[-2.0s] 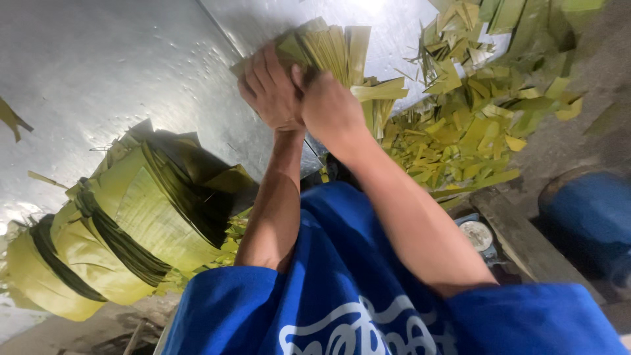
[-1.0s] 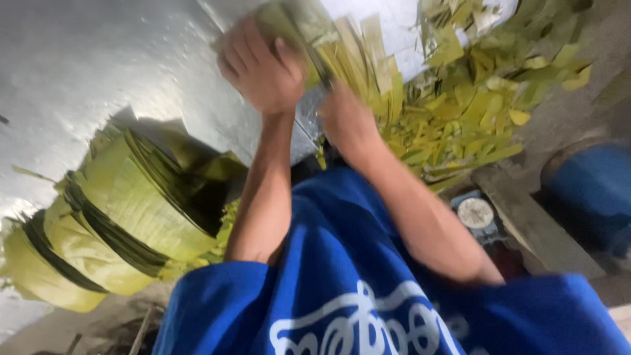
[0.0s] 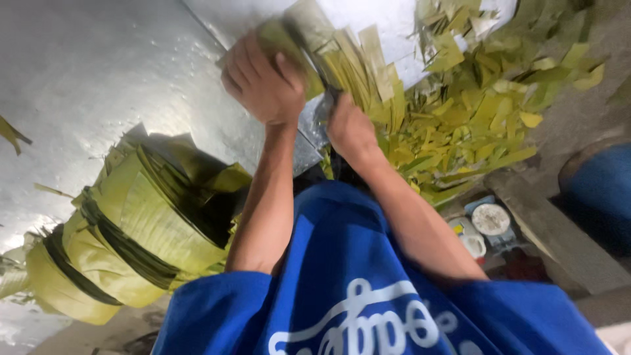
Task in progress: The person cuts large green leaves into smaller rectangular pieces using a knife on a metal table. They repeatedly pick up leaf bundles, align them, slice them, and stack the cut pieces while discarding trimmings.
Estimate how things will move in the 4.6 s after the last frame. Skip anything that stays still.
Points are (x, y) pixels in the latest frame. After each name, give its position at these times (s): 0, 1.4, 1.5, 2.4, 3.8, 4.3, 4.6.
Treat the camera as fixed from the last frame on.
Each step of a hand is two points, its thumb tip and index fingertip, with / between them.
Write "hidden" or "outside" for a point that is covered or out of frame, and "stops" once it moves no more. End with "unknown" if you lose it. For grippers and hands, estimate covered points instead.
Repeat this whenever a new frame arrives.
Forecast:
black-handled knife: (314, 61) (329, 71) (330, 73) (286, 95) (304, 77) (291, 66) (343, 62)
small stack of cut leaves: (278, 54) (262, 84) (263, 87) (242, 118) (223, 100) (223, 87) (241, 60)
left hand: (276, 55)/(250, 32) (292, 72)/(279, 71) (292, 76)/(280, 74) (292, 122)/(282, 118) (255, 97)/(250, 104) (256, 86)/(247, 88) (276, 65)/(264, 56)
right hand: (336, 109)/(345, 106) (342, 84)/(348, 72) (344, 86)/(352, 73) (318, 113)/(327, 102) (320, 84)/(321, 76) (310, 82)/(317, 76) (340, 97)/(348, 102)

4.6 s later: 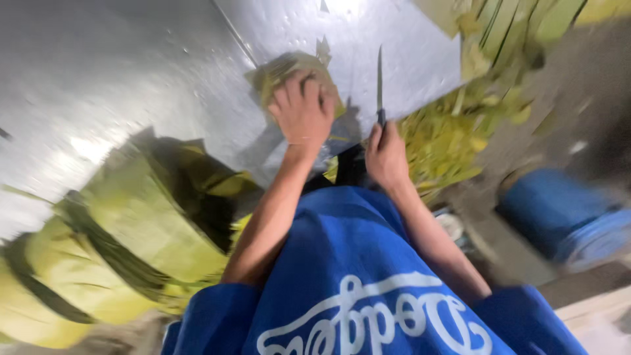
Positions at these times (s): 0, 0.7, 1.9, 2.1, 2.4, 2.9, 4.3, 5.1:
black-handled knife: (381, 94) (372, 79) (364, 77) (409, 124) (373, 108) (387, 107) (389, 105) (335, 80)
round wooden template disc: hidden hidden (363, 39) (359, 51) (356, 54) (348, 60) (287, 92) (288, 131)
small stack of cut leaves: (294, 85) (333, 40) (348, 32) (348, 45) (349, 45) (349, 50) (275, 64) (290, 103)
left hand: (325, 92)/(317, 83) (357, 40)/(366, 10) (371, 28)/(377, 5) (359, 32)/(369, 3) (357, 37)/(371, 4) (357, 36)/outside (272, 109)/(229, 57) (277, 128)/(285, 67)
right hand: (376, 123)/(381, 128) (346, 117)/(353, 122) (332, 115)/(345, 112) (381, 126)/(379, 133) (350, 123)/(353, 124) (365, 132)/(362, 135) (392, 137)/(389, 127) (347, 86)/(344, 82)

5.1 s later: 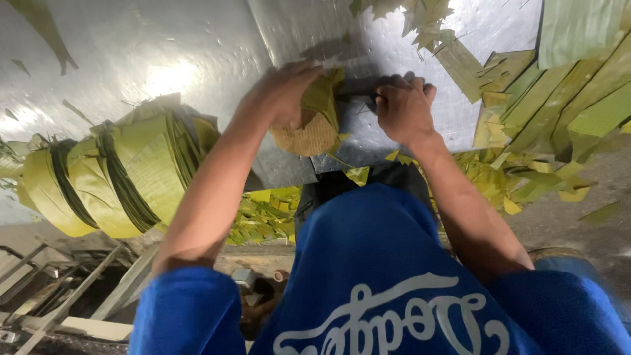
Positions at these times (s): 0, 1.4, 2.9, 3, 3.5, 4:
black-handled knife: (363, 96) (520, 16) stops
round wooden template disc: (304, 132) hidden (50, 201) (56, 198) (13, 152) outside
small stack of cut leaves: (314, 104) (201, 171) (20, 180) (23, 176) outside outside
left hand: (293, 126)/(319, 65) (229, 184)/(217, 159) (54, 214)/(51, 199) (55, 207)/(54, 193) (12, 165)/(10, 156) outside
right hand: (379, 102)/(378, 97) (224, 163)/(222, 158) (217, 87)/(219, 85) (193, 80)/(193, 76) (174, 79)/(184, 76) (180, 122)/(194, 130)

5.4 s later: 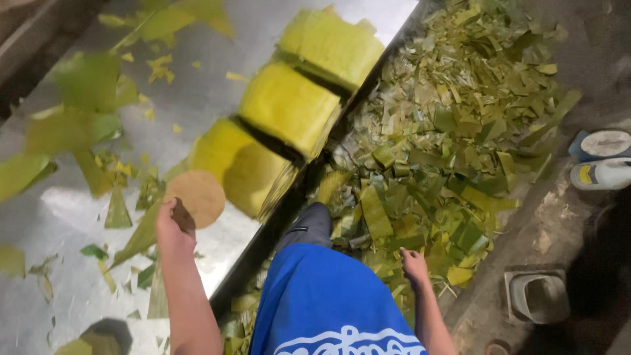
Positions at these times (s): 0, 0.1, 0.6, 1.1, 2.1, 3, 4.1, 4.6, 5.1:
round wooden template disc: (194, 199) (220, 182) (342, 114) (301, 130) (287, 1) outside outside hidden hidden
left hand: (170, 199)/(171, 196) (196, 191)/(197, 186) (323, 114)/(329, 111) (291, 120)/(285, 120) (205, 64)/(210, 64) (188, 39)/(199, 42) (235, 31)/(250, 29) (180, 52)/(190, 54) outside
right hand: (398, 244)/(397, 253) (414, 237)/(410, 242) (432, 150)/(427, 151) (322, 112)/(322, 115) outside outside outside outside outside

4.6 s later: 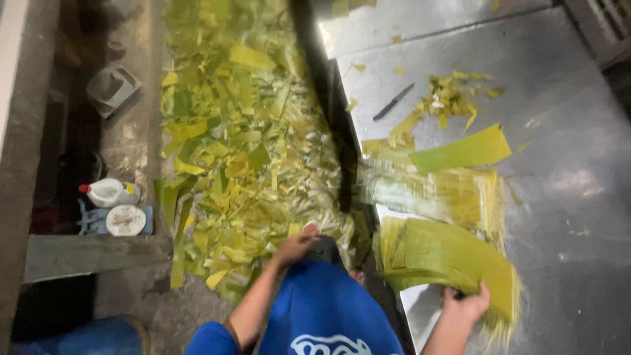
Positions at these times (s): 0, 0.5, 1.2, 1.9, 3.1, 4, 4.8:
bundle of long leaf sheets: (449, 261) (442, 223) (407, 203) (328, 228) (348, 182) (374, 212) (322, 161)
left hand: (317, 238)/(315, 235) (416, 254)/(426, 264) (396, 225)/(397, 215) (306, 213)/(311, 210) (299, 223)/(293, 215) (305, 189)/(315, 180) (299, 224)/(302, 213)
right hand: (486, 280)/(479, 273) (442, 249)/(427, 246) (388, 269)/(385, 263) (346, 229)/(340, 222) (313, 228)/(319, 223) (331, 217)/(343, 209) (318, 228)/(334, 209)

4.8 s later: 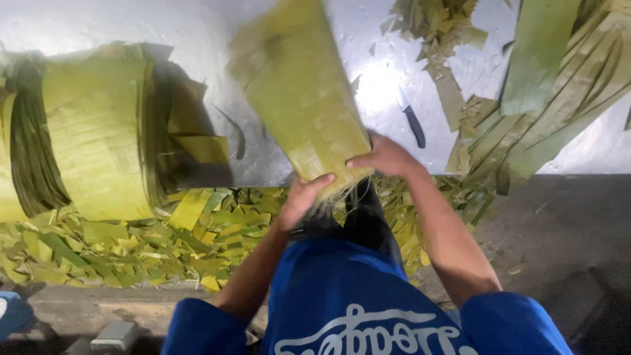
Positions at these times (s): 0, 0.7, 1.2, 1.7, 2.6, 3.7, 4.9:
black-handled knife: (411, 116) (431, 152) (372, 98) (383, 102) (435, 104) (406, 161) (406, 152)
bundle of long leaf sheets: (304, 99) (306, 104) (284, 121) (274, 120) (347, 109) (347, 98) (348, 86)
left hand: (331, 175)/(329, 161) (367, 138)/(371, 139) (342, 148)/(355, 138) (339, 133)/(341, 130) (416, 104)/(418, 82) (408, 94)/(409, 77) (404, 85)/(406, 65)
right hand: (352, 164)/(358, 133) (429, 167)/(437, 161) (369, 107)/(368, 99) (378, 115)/(380, 101) (428, 120)/(434, 123) (402, 184)/(411, 182) (402, 167)/(406, 172)

